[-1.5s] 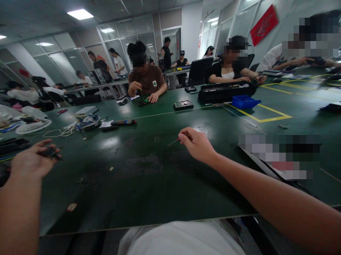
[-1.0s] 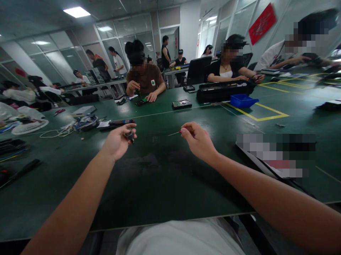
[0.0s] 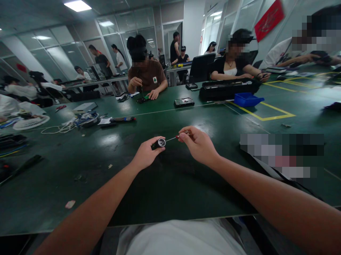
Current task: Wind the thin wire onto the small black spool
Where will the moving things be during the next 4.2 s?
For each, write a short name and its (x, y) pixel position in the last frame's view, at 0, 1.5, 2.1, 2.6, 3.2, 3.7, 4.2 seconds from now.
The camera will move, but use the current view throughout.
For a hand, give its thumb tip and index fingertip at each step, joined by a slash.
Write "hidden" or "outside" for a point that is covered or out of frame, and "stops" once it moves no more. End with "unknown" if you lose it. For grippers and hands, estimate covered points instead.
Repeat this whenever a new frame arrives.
left hand: (163, 148)/(165, 138) (164, 149)/(166, 140) (164, 148)/(167, 139) (164, 151)/(167, 142) (159, 141)/(159, 134) (161, 142)/(163, 141) (160, 139)/(160, 140)

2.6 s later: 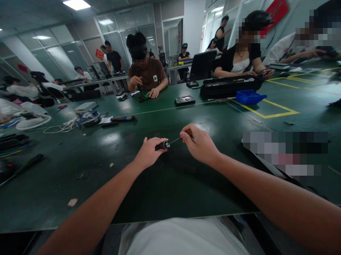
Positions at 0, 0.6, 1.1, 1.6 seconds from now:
small black cylindrical spool with silver rim: (164, 145) (157, 138) (159, 140) (155, 138)
left hand: (165, 149)/(168, 140) (160, 140)/(160, 132) (162, 141)/(164, 139) (161, 137)/(161, 139)

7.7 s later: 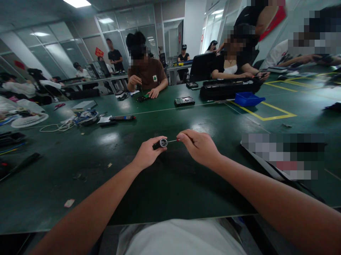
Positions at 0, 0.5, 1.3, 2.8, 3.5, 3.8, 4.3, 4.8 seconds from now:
thin metal rod with red handle: (177, 140) (176, 142) (180, 133) (177, 140) (181, 135) (180, 135) (179, 136) (177, 139)
right hand: (179, 136)/(177, 139) (179, 138)/(175, 138) (185, 127)/(184, 130) (179, 140)/(175, 135) (187, 125)/(185, 131) (184, 126)/(183, 130) (182, 130)/(181, 134) (178, 137)/(179, 138)

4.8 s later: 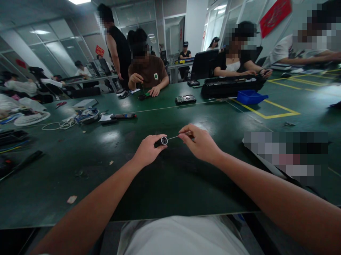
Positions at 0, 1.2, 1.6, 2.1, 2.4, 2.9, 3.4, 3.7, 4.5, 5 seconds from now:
thin metal rod with red handle: (178, 137) (178, 138) (179, 133) (182, 133) (180, 135) (182, 133) (180, 134) (180, 133) (180, 136) (184, 132)
right hand: (179, 135)/(180, 136) (181, 135)/(176, 132) (183, 128)/(182, 131) (186, 125)/(184, 129) (182, 129)/(181, 132) (186, 126)/(184, 129) (184, 129)/(182, 131) (184, 128)/(182, 130) (183, 132)/(181, 133) (188, 124)/(187, 129)

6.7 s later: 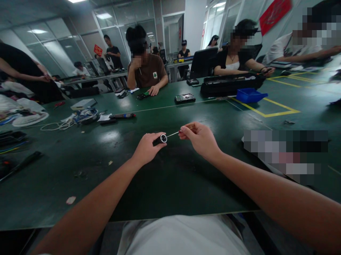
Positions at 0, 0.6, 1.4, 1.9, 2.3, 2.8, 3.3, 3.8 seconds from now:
small black cylindrical spool with silver rim: (161, 140) (161, 140) (161, 141) (161, 140) (162, 141) (151, 131) (164, 145) (168, 149)
left hand: (165, 144)/(166, 134) (165, 144)/(166, 135) (165, 144)/(166, 134) (165, 144)/(167, 134) (165, 145)/(167, 136) (156, 131)/(156, 126) (171, 146)/(172, 146) (173, 154)/(175, 147)
right hand: (181, 127)/(181, 129) (181, 131)/(178, 134) (181, 129)/(181, 129) (185, 124)/(183, 127) (183, 127)/(182, 130) (186, 125)/(184, 128) stops

